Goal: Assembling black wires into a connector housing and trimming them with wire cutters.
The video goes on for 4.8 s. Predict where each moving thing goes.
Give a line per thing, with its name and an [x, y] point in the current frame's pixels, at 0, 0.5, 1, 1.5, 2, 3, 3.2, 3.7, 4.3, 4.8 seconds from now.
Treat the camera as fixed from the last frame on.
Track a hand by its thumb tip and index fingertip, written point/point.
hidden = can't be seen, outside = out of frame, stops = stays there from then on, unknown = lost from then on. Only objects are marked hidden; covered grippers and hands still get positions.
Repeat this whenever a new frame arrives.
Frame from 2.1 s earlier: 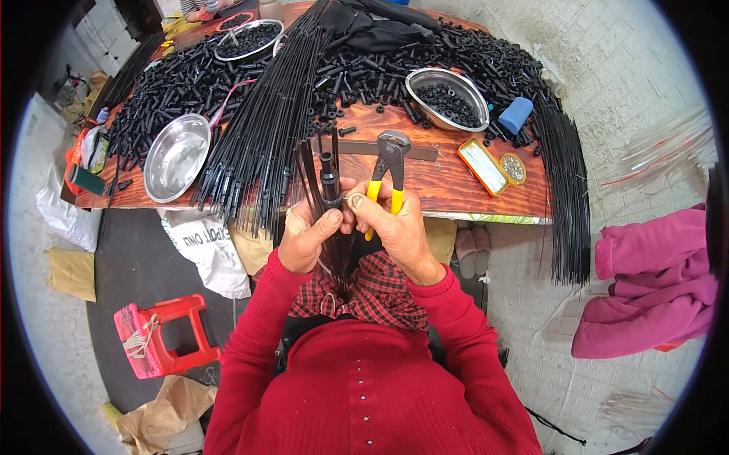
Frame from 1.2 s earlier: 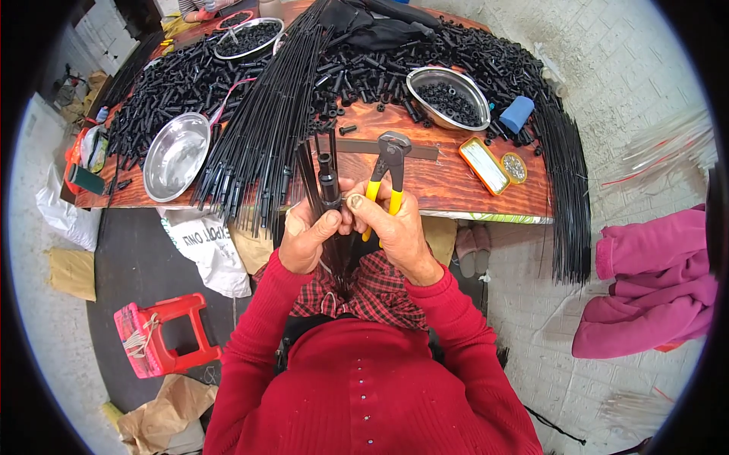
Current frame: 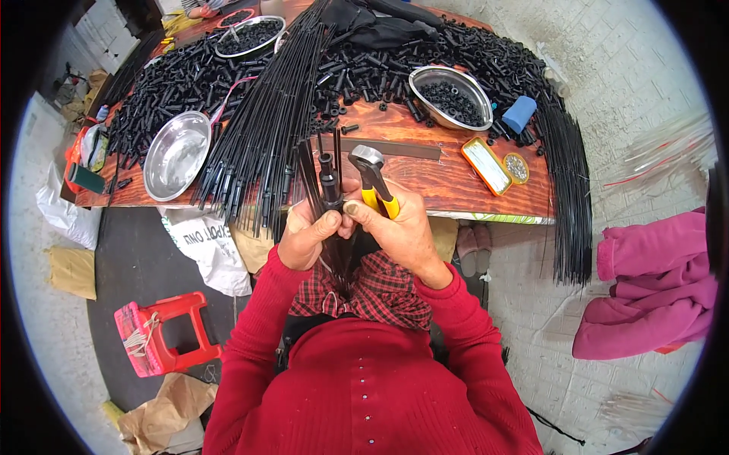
yellow-handled wire cutters: [377, 191] [389, 209] [389, 215] [389, 213] [389, 207] [383, 208] [366, 210] [383, 192] [386, 197] [379, 206]
bundle of black wire ribs with hub: [331, 216] [323, 217] [326, 217] [327, 216] [329, 213] [327, 214] [317, 215] [316, 218] [322, 219] [315, 219]
left hand: [336, 216]/[350, 185] [311, 200]/[341, 172] [316, 201]/[346, 181] [319, 200]/[348, 183] [324, 192]/[348, 174] [321, 189]/[341, 171] [307, 184]/[328, 165] [295, 191]/[328, 181] [304, 193]/[335, 183] [289, 187]/[329, 181]
right hand: [350, 208]/[353, 205] [385, 223]/[379, 215] [388, 231]/[387, 226] [387, 228]/[392, 229] [399, 218]/[401, 202] [382, 215]/[392, 208] [365, 215]/[377, 205] [377, 208]/[389, 193] [386, 212]/[400, 203] [363, 218]/[378, 227]

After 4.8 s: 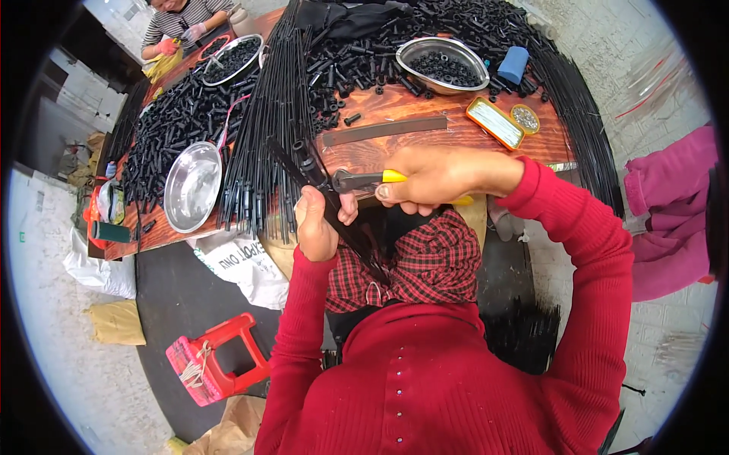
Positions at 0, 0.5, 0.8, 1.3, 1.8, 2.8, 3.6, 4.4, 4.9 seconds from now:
yellow-handled wire cutters: [394, 182] [401, 189] [396, 197] [384, 208] [390, 205] [349, 221] [364, 219] [365, 212] [406, 195]
bundle of black wire ribs with hub: [335, 210] [339, 212] [335, 215] [328, 219] [330, 214] [323, 210] [315, 214] [323, 212] [323, 213]
left hand: [302, 185]/[340, 171] [311, 194]/[349, 182] [310, 199]/[338, 182] [293, 198]/[329, 180] [293, 193]/[332, 173] [295, 192]/[323, 173] [278, 197]/[312, 181] [295, 195]/[328, 176] [294, 193]/[318, 169]
right hand: [381, 198]/[398, 204] [387, 200]/[407, 214] [378, 210]/[400, 226] [370, 217]/[386, 233] [373, 214]/[385, 229] [359, 238]/[361, 223] [351, 233]/[361, 225] [357, 225]/[360, 212] [391, 202]/[386, 202]

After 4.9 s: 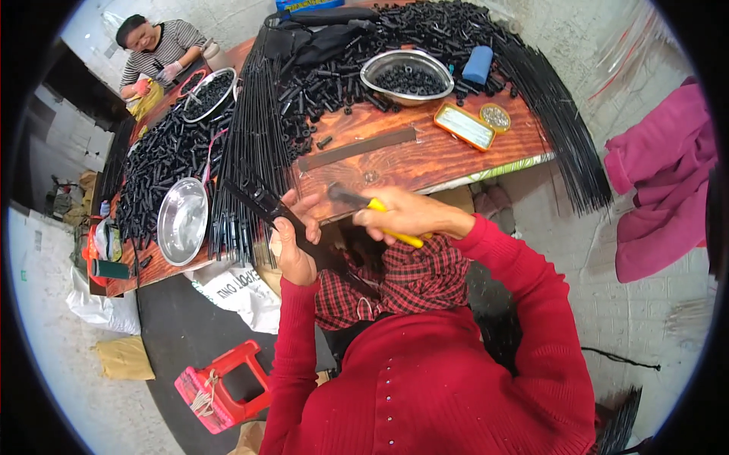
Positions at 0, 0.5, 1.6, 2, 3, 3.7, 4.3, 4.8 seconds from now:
yellow-handled wire cutters: [374, 209] [410, 164] stops
bundle of black wire ribs with hub: [303, 234] [324, 237] [133, 342] [333, 250] [393, 238] [351, 230] [337, 235] [330, 243]
left hand: [273, 218]/[295, 194] [315, 226]/[332, 215] [97, 359]/[95, 335] [232, 229]/[254, 212] [381, 274]/[392, 265] [327, 206]/[301, 170] [322, 200]/[296, 164] [328, 205]/[318, 180]
right hand: [365, 218]/[363, 218] [395, 194]/[390, 181] [377, 281]/[372, 270] [460, 286]/[450, 221] [356, 243]/[375, 265] [333, 242]/[347, 254] [340, 226]/[341, 199] [347, 157]/[341, 147]

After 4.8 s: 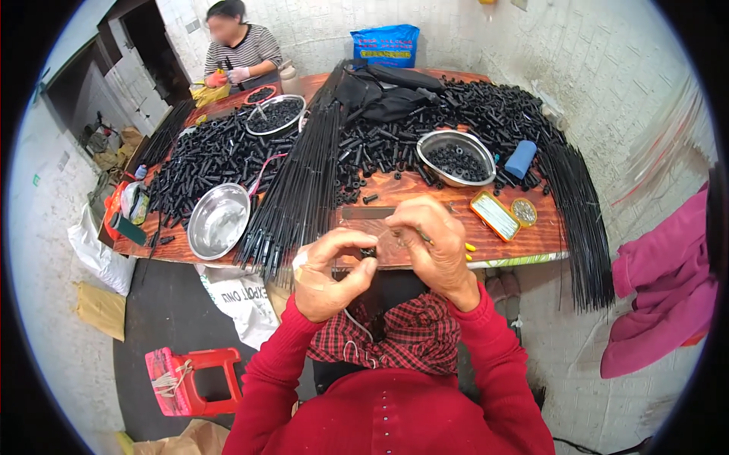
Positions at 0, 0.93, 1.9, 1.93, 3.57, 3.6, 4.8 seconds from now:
left hand: [371, 263]/[371, 241] [381, 273]/[385, 251] [368, 283]/[357, 268] [366, 284]/[356, 269] [346, 244]/[338, 231] [345, 244]/[339, 230] [358, 249]/[339, 222]
right hand: [397, 229]/[397, 221] [401, 231]/[390, 246] [374, 266]/[370, 266] [374, 264]/[368, 266] [357, 262]/[366, 257] [357, 262]/[367, 256] [359, 266]/[358, 256]

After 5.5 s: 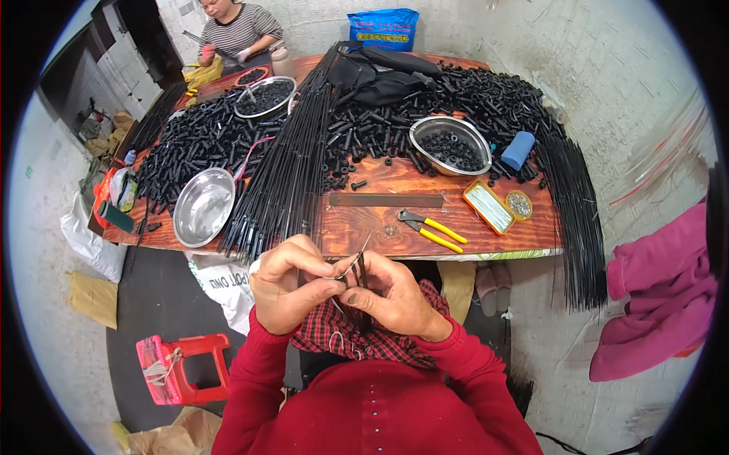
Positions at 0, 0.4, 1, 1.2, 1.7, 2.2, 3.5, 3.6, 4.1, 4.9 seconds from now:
bundle of black wire ribs with hub: [355, 298] [367, 293] [397, 273] [405, 266] [408, 262] [393, 254] [366, 271] stops
small black plastic ring connector: hidden hidden hidden hidden hidden [401, 179] [358, 201] [358, 199] [359, 208] [356, 214]
left hand: [342, 288]/[325, 273] [332, 229]/[339, 223] [438, 151]/[440, 148] [441, 160]/[441, 155] [440, 151]/[438, 144] [391, 175]/[406, 171] [348, 194]/[363, 187] [349, 192]/[362, 189] [351, 199]/[363, 197] [352, 206]/[355, 205]
right hand: [342, 294]/[345, 282] [361, 291]/[362, 279] [395, 277]/[396, 267] [401, 276]/[403, 266] [409, 265]/[403, 251] [404, 239]/[394, 226] [368, 250]/[363, 236] [367, 251]/[363, 236] [364, 252]/[360, 240] [361, 248]/[360, 238]

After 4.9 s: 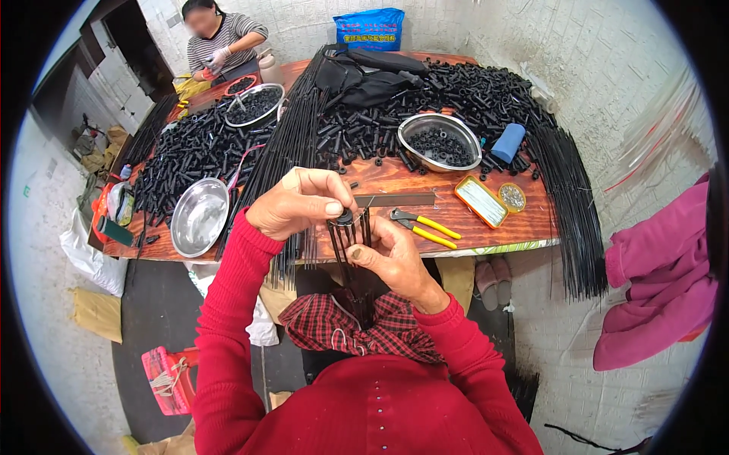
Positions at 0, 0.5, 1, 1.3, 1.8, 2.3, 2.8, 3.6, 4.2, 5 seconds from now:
bundle of black wire ribs with hub: [355, 270] [357, 269] [355, 266] [355, 265] [357, 274] [358, 279] [363, 277] [355, 253] [355, 257] [347, 254]
small black plastic ring connector: [343, 215] [350, 216] [351, 209] [350, 210] [356, 225] [352, 231] [366, 223] [340, 200] [337, 202] [329, 196]
left hand: [338, 208]/[341, 206] [336, 218]/[347, 205] [342, 231]/[351, 184] [345, 228]/[351, 185] [348, 243]/[348, 204] [344, 250]/[355, 204] [358, 247]/[363, 214] [340, 215]/[342, 183] [339, 216]/[341, 191] [330, 210]/[333, 186]
right hand: [351, 249]/[350, 239] [357, 248]/[352, 241] [357, 243]/[349, 228] [358, 242]/[348, 221] [364, 251]/[352, 235] [364, 260]/[350, 251] [372, 255]/[359, 247] [347, 230]/[346, 225] [347, 229]/[345, 223] [342, 221]/[349, 223]

